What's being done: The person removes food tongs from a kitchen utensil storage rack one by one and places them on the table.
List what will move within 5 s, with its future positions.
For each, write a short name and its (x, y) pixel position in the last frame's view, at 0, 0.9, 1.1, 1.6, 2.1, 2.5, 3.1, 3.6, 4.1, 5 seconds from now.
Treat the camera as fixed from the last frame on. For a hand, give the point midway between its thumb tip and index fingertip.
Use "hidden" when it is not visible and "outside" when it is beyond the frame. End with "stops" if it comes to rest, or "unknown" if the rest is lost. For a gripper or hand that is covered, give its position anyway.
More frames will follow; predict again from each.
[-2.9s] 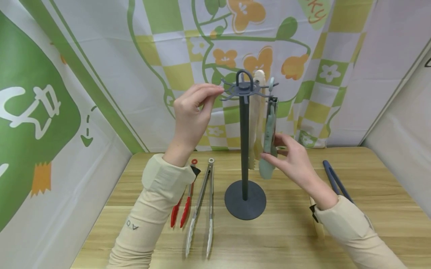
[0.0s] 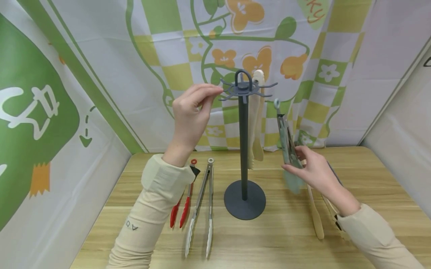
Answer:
mint green silicone and steel tongs: (288, 148) (300, 158) (304, 160) (313, 163) (319, 166) (326, 168) (335, 171) (343, 177) (351, 180) (361, 182)
right hand: (280, 156) (292, 162) (295, 164) (304, 166) (310, 166) (315, 168) (323, 172) (332, 176) (341, 178) (352, 180)

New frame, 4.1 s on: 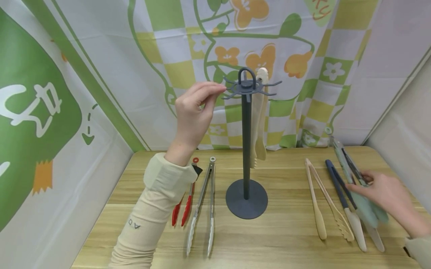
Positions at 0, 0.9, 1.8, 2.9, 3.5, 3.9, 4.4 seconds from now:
mint green silicone and steel tongs: (355, 180) (364, 182) (370, 187) (370, 197) stops
right hand: (344, 178) (355, 181) (362, 187) (360, 198) (358, 202) stops

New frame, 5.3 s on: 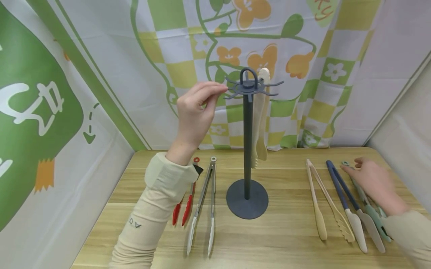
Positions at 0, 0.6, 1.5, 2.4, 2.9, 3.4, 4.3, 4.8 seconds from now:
right hand: (338, 163) (320, 151) (299, 140) (279, 130) (266, 129) (255, 131) (251, 139) (251, 142)

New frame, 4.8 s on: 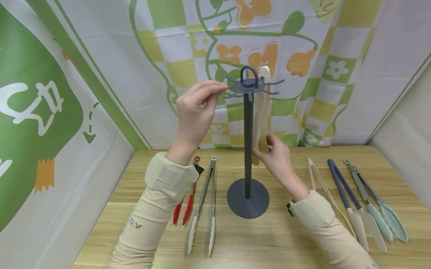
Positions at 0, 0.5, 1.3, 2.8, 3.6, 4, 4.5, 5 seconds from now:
cream plastic tongs: (261, 117) (263, 116) (266, 113) (278, 120) (289, 131) (294, 135) (303, 139) (309, 139)
right hand: (251, 141) (252, 143) (255, 139) (268, 145) (279, 154) (285, 157) (294, 159) (301, 159)

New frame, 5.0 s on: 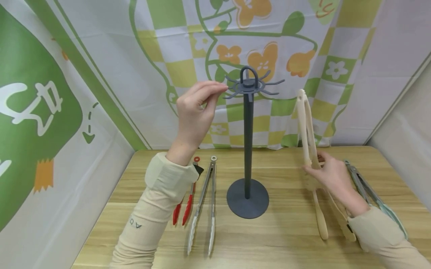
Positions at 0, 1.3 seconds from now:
cream plastic tongs: (308, 139) (331, 145)
right hand: (300, 159) (322, 165)

